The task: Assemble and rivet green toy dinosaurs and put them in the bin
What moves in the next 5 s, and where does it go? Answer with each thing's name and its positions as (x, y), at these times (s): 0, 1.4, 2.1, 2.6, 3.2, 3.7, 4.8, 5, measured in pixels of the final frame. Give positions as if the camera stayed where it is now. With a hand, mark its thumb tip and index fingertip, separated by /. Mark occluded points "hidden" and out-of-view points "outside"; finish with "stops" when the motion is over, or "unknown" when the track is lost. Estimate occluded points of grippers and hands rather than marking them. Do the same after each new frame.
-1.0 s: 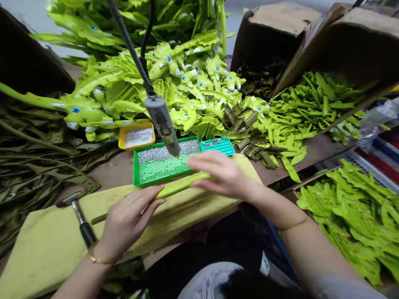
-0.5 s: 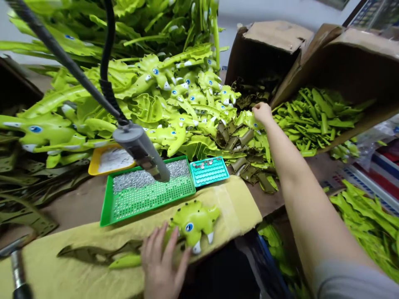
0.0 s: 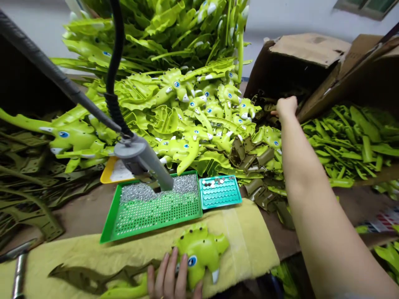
green toy dinosaur body: (192, 260) (204, 261) (208, 257) (208, 257) (205, 256) (199, 245) (199, 246) (196, 264)
long olive plastic wing: hidden (273, 190) (305, 220) (310, 216) (311, 211) (262, 177) (266, 184) (282, 197)
small olive plastic cover: hidden hidden hidden hidden hidden (276, 195) (227, 243) (224, 253)
left hand: (193, 272)/(188, 257) (215, 279)/(207, 247) (212, 273)/(208, 246) (216, 278)/(212, 245) (211, 273)/(213, 241) (210, 252)/(207, 223) (207, 261)/(207, 230) (208, 280)/(209, 244)
right hand: (280, 102)/(282, 99) (240, 252)/(237, 234) (235, 251)/(224, 236) (233, 250)/(223, 239) (229, 273)/(225, 250) (277, 209)/(279, 197) (212, 258)/(225, 238) (206, 277)/(218, 237)

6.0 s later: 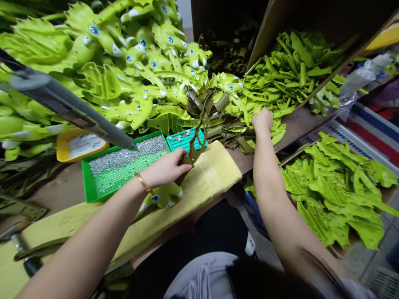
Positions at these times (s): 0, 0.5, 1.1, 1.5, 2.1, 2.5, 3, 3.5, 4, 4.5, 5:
green toy dinosaur body: (159, 196) (148, 188) (148, 198) (149, 202) (147, 202) (148, 200) (171, 204) (143, 218) (141, 220) (132, 218) (130, 215)
long olive plastic wing: (203, 125) (200, 121) (203, 131) (210, 133) (210, 135) (206, 122) (213, 127) (202, 160) (193, 160) (200, 162) (201, 160)
small olive plastic cover: (186, 160) hidden hidden hidden hidden hidden (187, 184) (178, 192) (169, 200) (171, 206) hidden
hollow green cover half: hidden (253, 125) (216, 149) (207, 151) (206, 152) (202, 148) (208, 148) (198, 169) hidden hidden hidden
smooth green cover half: hidden hidden hidden hidden hidden hidden hidden hidden (194, 173) (189, 185) (196, 175)
left hand: (193, 165)/(188, 161) (192, 164)/(188, 162) (195, 168)/(192, 161) (198, 173)/(195, 151) (196, 173)/(194, 150) (193, 172)/(185, 148) (205, 170)/(203, 163) (188, 190)/(187, 182) (185, 181)/(188, 182) (190, 192)/(187, 190) (191, 195)/(189, 186)
right hand: (256, 108)/(259, 108) (254, 120)/(251, 115) (223, 138)/(214, 141) (213, 150)/(203, 147) (196, 164)/(198, 158) (192, 163)/(196, 159) (245, 106)/(243, 108) (258, 106)/(264, 106) (194, 176)/(201, 177) (188, 193)/(184, 182) (188, 182)/(193, 181)

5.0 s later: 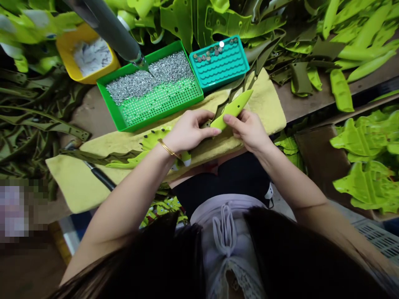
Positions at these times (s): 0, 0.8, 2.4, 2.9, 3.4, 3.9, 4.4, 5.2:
green toy dinosaur body: (159, 144) (177, 153) (189, 154) (183, 158) (187, 166) (163, 168) (149, 161) (138, 153)
long olive plastic wing: (243, 86) (248, 70) (248, 57) (256, 84) (254, 83) (248, 83) (220, 123) (194, 119)
smooth green cover half: (232, 110) (236, 100) (228, 101) (233, 121) (225, 129) (222, 125) (219, 136) (195, 128)
gray electric screwdriver: (109, 27) (109, 27) (109, 27) (109, 27) (109, 27) (109, 27) (109, 27) outside
left hand: (225, 134)/(220, 125) (224, 122)/(213, 126) (231, 129)/(218, 124) (233, 140)/(222, 133) (252, 116)/(236, 110) (225, 127)/(222, 125) (207, 152)/(206, 136) (189, 143)/(184, 132)
right hand: (224, 116)/(225, 119) (227, 113)/(227, 122) (207, 126)/(211, 133) (253, 93)/(253, 114) (246, 95)/(243, 111) (263, 77)/(240, 113) outside (115, 35)/(127, 36)

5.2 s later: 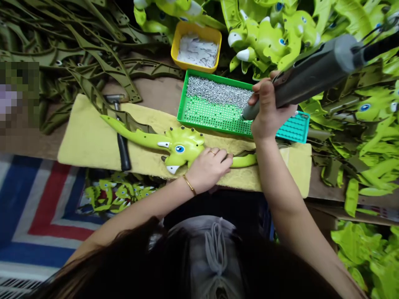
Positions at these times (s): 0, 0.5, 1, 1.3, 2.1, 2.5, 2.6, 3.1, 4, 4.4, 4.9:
green toy dinosaur body: (181, 148) (180, 148) (182, 147) (184, 145) stops
gray electric screwdriver: (305, 76) (350, 165) (343, 179) (335, 93) (336, 175) (300, 198) (311, 176) (318, 85) (310, 141) (325, 83) (329, 86)
left hand: (230, 168)/(231, 156) (229, 168)/(231, 156) (229, 167)/(232, 156) (228, 165)/(228, 157) (224, 162)/(226, 154) stops
right hand: (267, 86)/(261, 83) (348, 156)/(351, 137) (298, 173)/(314, 155) (303, 92)/(307, 80) (310, 176)/(321, 140) (246, 191)/(252, 149) (264, 177)/(272, 136) (281, 89)/(292, 77) (259, 156)/(271, 129) (291, 88)/(304, 67) (299, 92)/(317, 67)

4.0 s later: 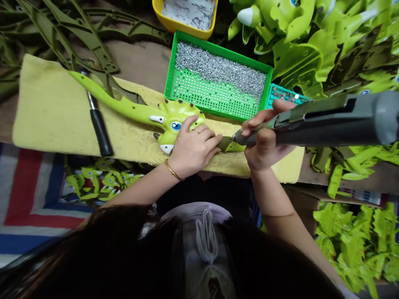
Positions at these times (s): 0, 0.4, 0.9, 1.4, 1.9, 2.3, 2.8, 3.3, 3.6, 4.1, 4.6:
green toy dinosaur body: (176, 125) (176, 125) (176, 126) (177, 125) (177, 124) (176, 124) (175, 121) (177, 128) (180, 127) (181, 130) (184, 128)
long olive plastic wing: (247, 136) (247, 136) (249, 137) (246, 137) (243, 138) (243, 138) (243, 139) (241, 140) (245, 139) (253, 138) (262, 136)
small olive plastic cover: (224, 143) (224, 144) (225, 145) (225, 144) (225, 144) (225, 144) (213, 145) (215, 145) (208, 146) (213, 146) (218, 146)
gray electric screwdriver: (321, 121) (342, 54) (347, 58) (326, 122) (324, 159) (311, 170) (315, 49) (327, 44) (272, 154) (271, 143) (289, 30)
left hand: (220, 147)/(222, 139) (219, 147)/(222, 139) (219, 147)/(222, 140) (219, 147)/(224, 141) (220, 148)/(224, 142) (220, 147)/(223, 140) (192, 139)/(193, 133) (174, 140)/(162, 138) (175, 141)/(163, 138) (176, 145)/(166, 141) (177, 144)/(168, 141)
right hand: (261, 139)/(275, 108) (302, 58)/(319, 33) (312, 63)/(336, 33) (275, 139)/(291, 106) (286, 162)/(305, 123) (247, 170)/(263, 136) (279, 45)/(283, 40) (286, 50)/(295, 31) (240, 167)/(258, 109) (223, 153)/(239, 102) (239, 48)/(259, 21)

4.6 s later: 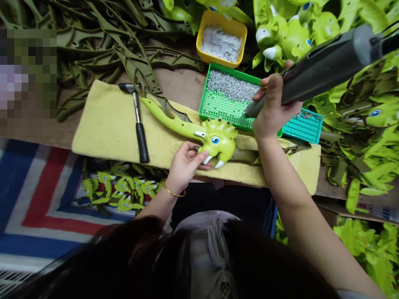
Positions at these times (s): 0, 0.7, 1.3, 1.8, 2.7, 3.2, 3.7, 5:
long olive plastic wing: (288, 149) (291, 150) (284, 147) (285, 158) (285, 156) (285, 155) (292, 152) (286, 155)
gray electric screwdriver: (315, 71) (311, 110) (306, 72) (298, 78) (244, 189) (294, 67) (310, 81) (275, 54)
left hand: (212, 154)/(199, 151) (213, 153)/(200, 151) (211, 153)/(200, 151) (211, 155)/(200, 151) (212, 165)/(200, 152) (211, 162)/(204, 148) (214, 167)/(206, 151) (213, 168)/(203, 152)
right hand: (274, 82)/(287, 62) (262, 132)/(274, 102) (271, 83)/(281, 57) (269, 79)/(281, 60) (203, 196)/(214, 148) (261, 74)/(260, 67) (290, 80)/(286, 54) (241, 63)/(249, 38)

